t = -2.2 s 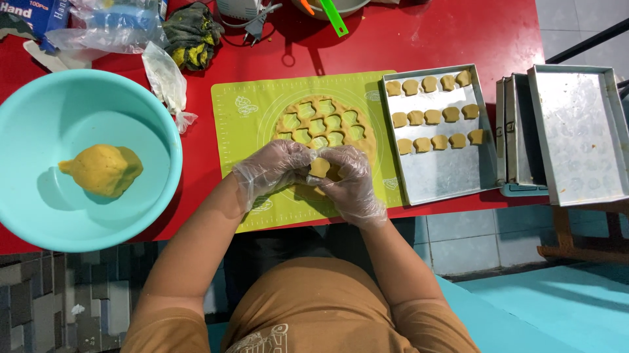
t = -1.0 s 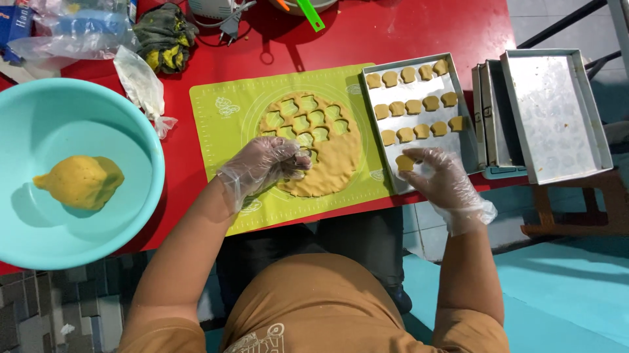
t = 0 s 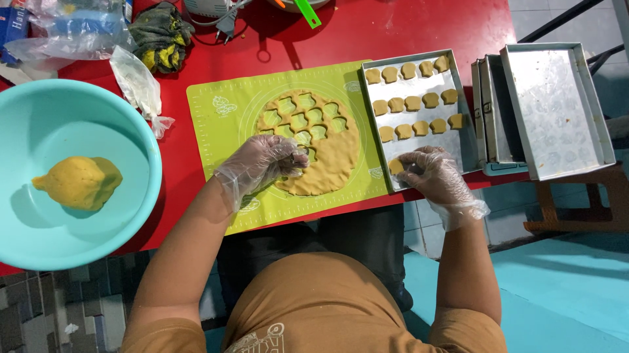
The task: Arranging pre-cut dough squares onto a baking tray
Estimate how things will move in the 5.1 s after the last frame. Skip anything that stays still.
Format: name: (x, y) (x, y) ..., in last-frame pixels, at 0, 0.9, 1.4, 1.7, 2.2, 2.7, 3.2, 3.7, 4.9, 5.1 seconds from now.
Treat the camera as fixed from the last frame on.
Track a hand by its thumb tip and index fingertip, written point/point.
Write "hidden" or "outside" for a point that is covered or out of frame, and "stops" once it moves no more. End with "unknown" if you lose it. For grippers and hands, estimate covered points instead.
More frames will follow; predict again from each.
small metal cookie cutter: (296, 157) (298, 163) (325, 156) (317, 168) (317, 171) stops
left hand: (295, 141)/(295, 148) (293, 151)/(295, 156) (265, 122)/(262, 127) (271, 121)/(265, 128) (275, 126)/(267, 130) (276, 127)/(269, 132) (281, 130)/(274, 134) (313, 181)/(294, 147) (309, 189)/(309, 140) (309, 187)/(310, 140)
right hand: (402, 178)/(402, 162) (324, 172)/(330, 147) (316, 163)/(315, 141) (314, 182)/(310, 162) (311, 185)/(311, 158) (313, 178)/(310, 163) (312, 177)/(311, 166) (307, 183)/(308, 168) (300, 178)/(311, 168) (299, 178)/(311, 168)

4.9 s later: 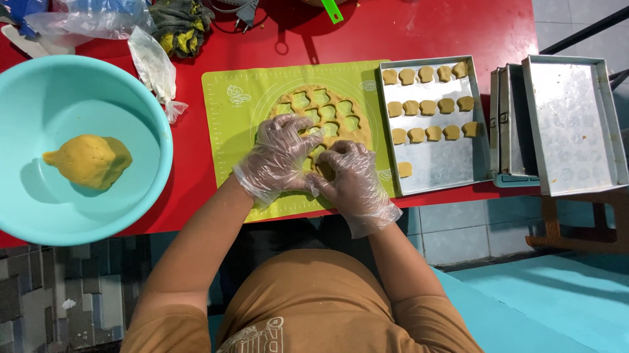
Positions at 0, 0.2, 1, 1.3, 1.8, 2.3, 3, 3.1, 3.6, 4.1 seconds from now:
small metal cookie cutter: (325, 170) (325, 170) (325, 172) (323, 173) (319, 156) (315, 154) (314, 158) (314, 158) (312, 151) (297, 151)
left hand: (319, 185)/(322, 136) (318, 184)/(324, 136) (319, 185)/(320, 137) (322, 189)/(320, 135) (319, 157)/(324, 143) (316, 146)/(319, 142) (322, 160)/(322, 151) (324, 160)/(323, 152) (312, 147)/(317, 150) (298, 139)/(297, 135)
right hand: (311, 174)/(322, 164) (309, 174)/(322, 165) (313, 176)/(323, 167) (322, 173)/(324, 167) (321, 154)/(326, 149) (303, 165)/(315, 135) (305, 162)/(309, 140) (303, 162)/(309, 140) (298, 165)/(315, 134) (300, 167)/(315, 139)

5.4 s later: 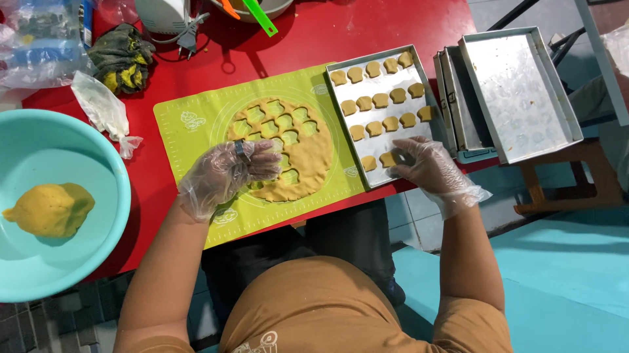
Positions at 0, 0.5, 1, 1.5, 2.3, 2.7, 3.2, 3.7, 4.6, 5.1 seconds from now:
small metal cookie cutter: (240, 151) (240, 151) (239, 149) (238, 149) (254, 162) (271, 168) (271, 174) (284, 170) (278, 192) (278, 191)
left hand: (250, 150)/(272, 144) (250, 149)/(271, 145) (249, 147)/(269, 143) (248, 147)/(270, 144) (263, 156)/(268, 145) (268, 164)/(280, 156) (265, 166)/(282, 155) (247, 146)/(248, 131) (262, 152)/(259, 145) (260, 153)/(259, 145)
right hand: (389, 172)/(390, 145) (387, 170)/(386, 152) (387, 169)/(386, 151) (385, 170)/(381, 152) (310, 176)/(308, 151) (261, 176)/(254, 153) (254, 185)/(245, 156) (275, 183)/(273, 160) (269, 205)/(270, 182) (271, 204)/(271, 180)

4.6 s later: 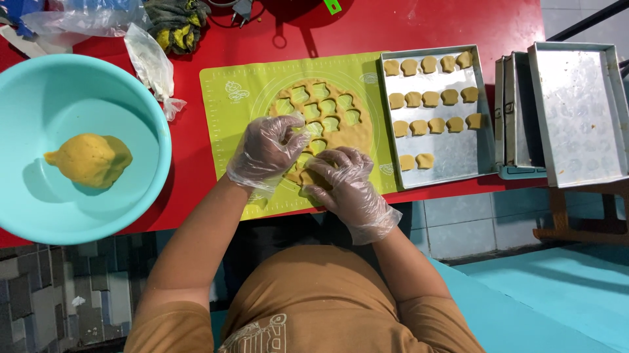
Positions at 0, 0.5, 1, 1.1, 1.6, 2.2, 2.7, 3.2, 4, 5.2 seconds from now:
small metal cookie cutter: (314, 177) (315, 177) (314, 178) (314, 177) (312, 178) (311, 177) (311, 178) (320, 167) (317, 156) (309, 156)
left hand: (306, 135)/(304, 127) (304, 135)/(303, 127) (304, 134)/(304, 126) (304, 134)/(306, 127) (304, 137)/(303, 127) (305, 139)/(305, 128) (305, 139)/(305, 128) (307, 140)/(308, 132) (318, 154)/(323, 147) (315, 150)/(309, 152)
right hand: (304, 189)/(308, 166) (305, 189)/(309, 164) (309, 185)/(310, 169) (309, 184)/(311, 169) (302, 189)/(307, 169) (297, 188)/(309, 170) (301, 190)/(304, 166) (314, 170)/(319, 157) (307, 165)/(320, 140) (308, 168)/(323, 143)

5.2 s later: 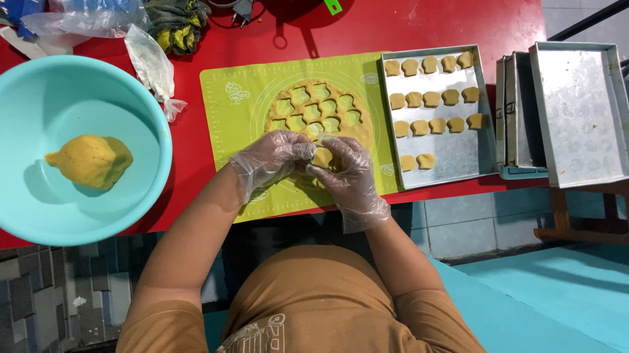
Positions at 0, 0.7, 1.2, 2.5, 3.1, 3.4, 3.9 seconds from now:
cut dough piece: (321, 157) (452, 146) (470, 157) (455, 159) stops
right hand: (309, 169)/(324, 144) (432, 160)/(444, 137) (457, 167)/(458, 147) (439, 168)/(440, 147) (462, 177)/(458, 165) (444, 184)/(443, 178) (436, 179)/(437, 178)

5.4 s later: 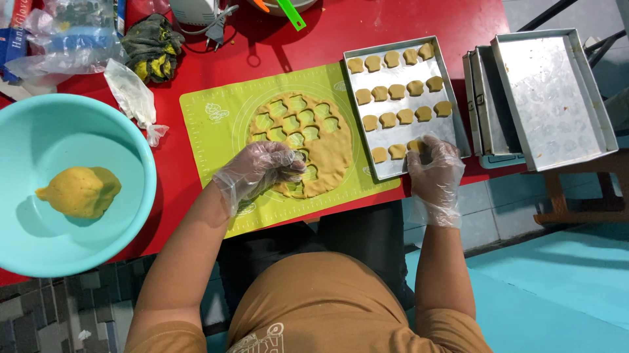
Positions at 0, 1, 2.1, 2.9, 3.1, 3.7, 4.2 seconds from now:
small metal cookie cutter: (296, 161) (298, 162) (318, 149) stops
left hand: (292, 154)/(289, 156) (291, 165)/(292, 159) (277, 137)/(269, 136) (277, 138)/(270, 138) (277, 137)/(270, 138) (278, 138)/(272, 136) (279, 142)/(274, 139)
right hand: (411, 154)/(425, 138) (308, 164)/(304, 146) (314, 158)/(313, 143) (317, 156)/(312, 143) (317, 154)/(312, 142) (318, 152)/(316, 145) (317, 153)/(315, 147)

